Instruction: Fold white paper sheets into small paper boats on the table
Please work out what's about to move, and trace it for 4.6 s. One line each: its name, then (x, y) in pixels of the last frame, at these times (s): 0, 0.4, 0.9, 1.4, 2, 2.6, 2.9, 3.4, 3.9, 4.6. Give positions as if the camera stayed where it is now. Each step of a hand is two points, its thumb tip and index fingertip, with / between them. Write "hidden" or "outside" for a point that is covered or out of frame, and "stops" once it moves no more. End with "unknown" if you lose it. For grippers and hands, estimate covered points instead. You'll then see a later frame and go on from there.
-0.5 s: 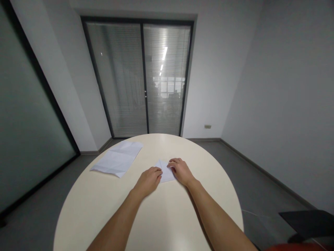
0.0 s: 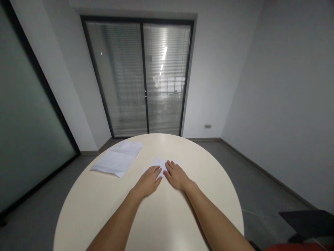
left hand: (161, 177)/(163, 170) (161, 175)/(162, 170) (159, 173)/(158, 168) (157, 175)/(157, 170) (160, 177)/(159, 171) (159, 178)/(160, 171) (161, 178)/(161, 171) (160, 177)/(161, 174) (160, 173)/(162, 175) (156, 172)/(156, 173)
right hand: (164, 172)/(165, 164) (164, 174)/(167, 167) (163, 180)/(163, 172) (166, 175)/(161, 173) (169, 172)/(166, 168) (168, 174)/(164, 170) (166, 176)/(163, 172) (164, 176)/(163, 173) (168, 173)/(164, 169) (172, 170)/(169, 170)

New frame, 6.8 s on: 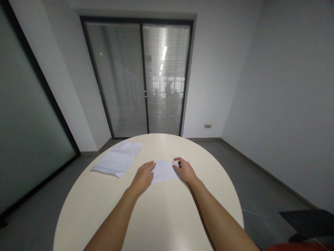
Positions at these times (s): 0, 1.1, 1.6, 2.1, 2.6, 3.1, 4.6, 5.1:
left hand: (151, 173)/(156, 165) (155, 173)/(159, 169) (155, 173)/(158, 169) (157, 174)/(161, 169) (160, 176)/(162, 170) stops
right hand: (174, 166)/(174, 160) (163, 174)/(159, 166) (165, 172)/(164, 163) (161, 175)/(161, 165) (167, 169)/(169, 161) (171, 166)/(171, 161) stops

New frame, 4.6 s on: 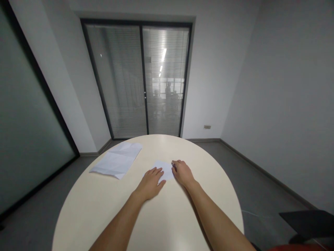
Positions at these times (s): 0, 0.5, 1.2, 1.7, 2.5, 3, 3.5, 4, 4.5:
left hand: (164, 181)/(165, 173) (164, 180)/(164, 174) (164, 179)/(165, 172) (152, 173)/(151, 169) (149, 173)/(150, 169) (151, 172)/(153, 171) (150, 172)/(151, 174) (159, 175)/(156, 168) (159, 177)/(157, 170)
right hand: (174, 168)/(172, 163) (174, 169)/(171, 165) (166, 172)/(171, 169) (169, 171)/(175, 165) (169, 171)/(174, 166) (169, 171)/(174, 166) (165, 175)/(174, 163) (162, 176)/(165, 165) (167, 173)/(165, 172)

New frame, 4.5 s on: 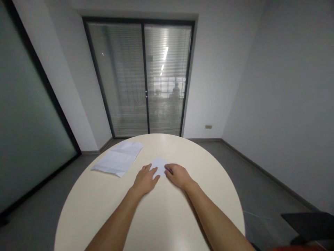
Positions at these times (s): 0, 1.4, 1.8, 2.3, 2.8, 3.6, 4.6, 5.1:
left hand: (158, 175)/(157, 168) (159, 177)/(157, 169) (158, 174)/(158, 169) (159, 176)/(158, 169) (160, 175)/(157, 169) (152, 171)/(153, 168) (150, 172)/(152, 166) (149, 171)/(153, 167)
right hand: (166, 171)/(164, 170) (167, 177)/(168, 170) (166, 178)/(167, 170) (166, 178)/(168, 170) (166, 177)/(167, 171) (172, 168)/(172, 170) (174, 168)/(173, 162) (158, 184)/(156, 171)

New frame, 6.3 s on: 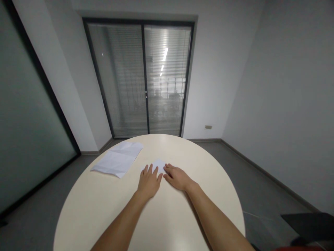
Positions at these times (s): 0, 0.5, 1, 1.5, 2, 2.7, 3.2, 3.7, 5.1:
left hand: (161, 174)/(158, 168) (154, 173)/(156, 168) (160, 175)/(158, 173) (162, 177)/(159, 173) (160, 176)/(158, 176) (158, 176)/(159, 176) (159, 174)/(162, 174) (155, 172)/(158, 171) (149, 169)/(149, 168)
right hand: (165, 176)/(162, 170) (165, 175)/(160, 173) (169, 171)/(165, 166) (169, 171)/(166, 165) (168, 172)/(165, 165) (164, 174)/(163, 173) (168, 174)/(163, 172) (168, 170)/(169, 171) (177, 166)/(176, 164)

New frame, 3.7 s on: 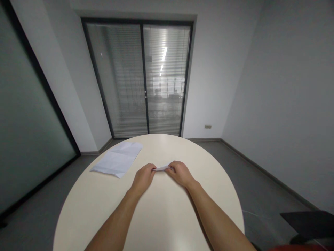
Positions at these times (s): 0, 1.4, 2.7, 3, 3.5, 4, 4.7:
left hand: (154, 171)/(157, 170) (148, 169)/(148, 167) (145, 171)/(148, 169) (146, 172)/(149, 168) (148, 170)/(149, 172) (148, 169)/(148, 172) (148, 167)/(149, 168)
right hand: (167, 169)/(168, 170) (176, 165)/(175, 163) (175, 166)/(173, 166) (173, 168)/(173, 169) (173, 168)/(172, 167) (172, 168)/(172, 167) (174, 164)/(172, 165)

